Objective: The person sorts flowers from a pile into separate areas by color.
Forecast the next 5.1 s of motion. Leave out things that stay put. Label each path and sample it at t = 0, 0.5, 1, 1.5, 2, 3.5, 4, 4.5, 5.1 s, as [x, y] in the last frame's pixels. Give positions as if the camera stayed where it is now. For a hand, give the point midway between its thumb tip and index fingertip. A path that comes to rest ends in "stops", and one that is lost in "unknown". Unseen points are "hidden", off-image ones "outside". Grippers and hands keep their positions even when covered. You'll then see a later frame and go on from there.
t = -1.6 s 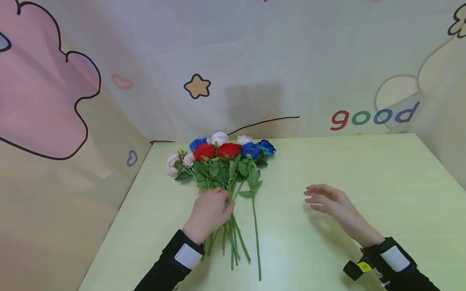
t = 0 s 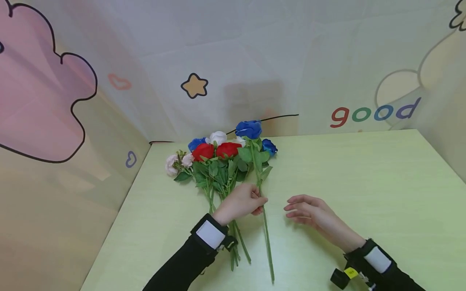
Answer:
blue rose: [259, 179] [272, 172] [286, 171] [315, 171] [369, 163] hidden hidden [398, 171] [398, 171]
left hand: [267, 199] [282, 189] [287, 185] [268, 182] [252, 182] [244, 185] [244, 186] [243, 187] [235, 189]
right hand: [289, 199] [283, 208] [289, 211] [314, 205] [360, 193] unknown

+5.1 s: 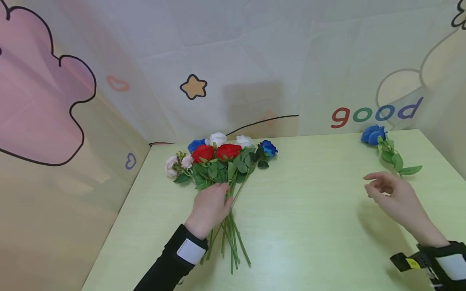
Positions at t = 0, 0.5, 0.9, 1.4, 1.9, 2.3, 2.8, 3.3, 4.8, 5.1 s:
red rose: [216, 182] [216, 182] [216, 182] [218, 186] [217, 184] [222, 177] [245, 167] [253, 165] [286, 157] [305, 162]
left hand: [235, 191] [226, 199] [230, 204] [233, 203] [231, 201] [236, 191] [257, 183] [265, 182] [264, 176] [265, 176]
right hand: [359, 179] [317, 176] [291, 179] [277, 184] [279, 184] [281, 182] [286, 184] [275, 196] [289, 197] [306, 196]

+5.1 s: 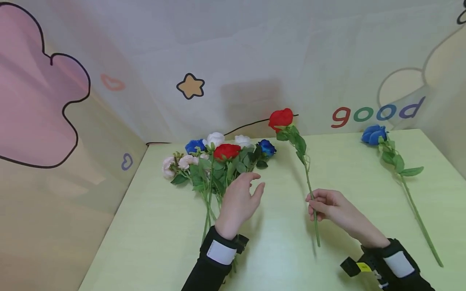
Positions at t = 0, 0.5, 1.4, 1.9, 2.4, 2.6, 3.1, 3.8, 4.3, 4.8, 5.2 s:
red rose: [305, 164] [337, 167] [355, 176] [346, 175] stops
left hand: [264, 178] [265, 179] [267, 181] [268, 182] [268, 182] [268, 183] [262, 188] [224, 195] [212, 205] stops
right hand: [305, 199] [332, 197] [353, 199] [348, 197] [347, 195] [344, 192] [316, 188] [285, 185] [268, 190] [265, 194] [267, 195]

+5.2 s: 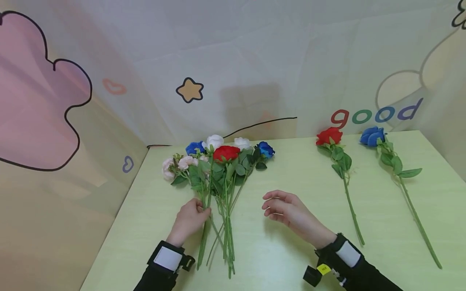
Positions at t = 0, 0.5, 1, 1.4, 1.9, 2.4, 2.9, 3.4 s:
blue rose: [201, 188] [199, 189] [196, 190] [194, 187] [208, 177] [248, 170] [269, 166] [265, 161]
left hand: [213, 205] [209, 204] [207, 202] [207, 200] [223, 195] [261, 193] [282, 190] [279, 186]
right hand: [266, 197] [268, 195] [269, 196] [273, 196] [280, 194] [287, 187] [292, 183] [280, 205]

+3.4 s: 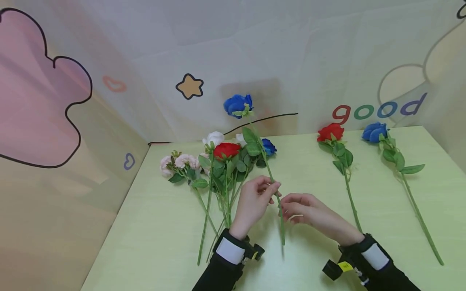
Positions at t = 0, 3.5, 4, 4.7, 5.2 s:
blue rose: [265, 158] hidden hidden [409, 172] [409, 172]
left hand: [280, 183] [254, 191] [253, 190] [246, 191] [234, 194]

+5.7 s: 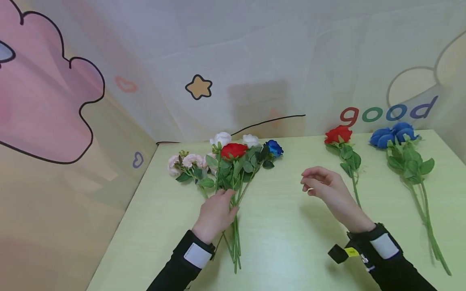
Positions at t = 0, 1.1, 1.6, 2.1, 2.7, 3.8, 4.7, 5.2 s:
red rose: [234, 186] [227, 185] [213, 183] [214, 183] [213, 184] [244, 171] [257, 164] [258, 164]
bunch of white, pink and blue flowers: [226, 176] [223, 176] [209, 175] stops
left hand: [240, 197] [233, 197] [219, 196] [217, 193] [216, 202] [251, 183] [269, 177] [270, 178]
right hand: [302, 175] [290, 181] [289, 182] [289, 183] [287, 185] [288, 185] [283, 192] [276, 199]

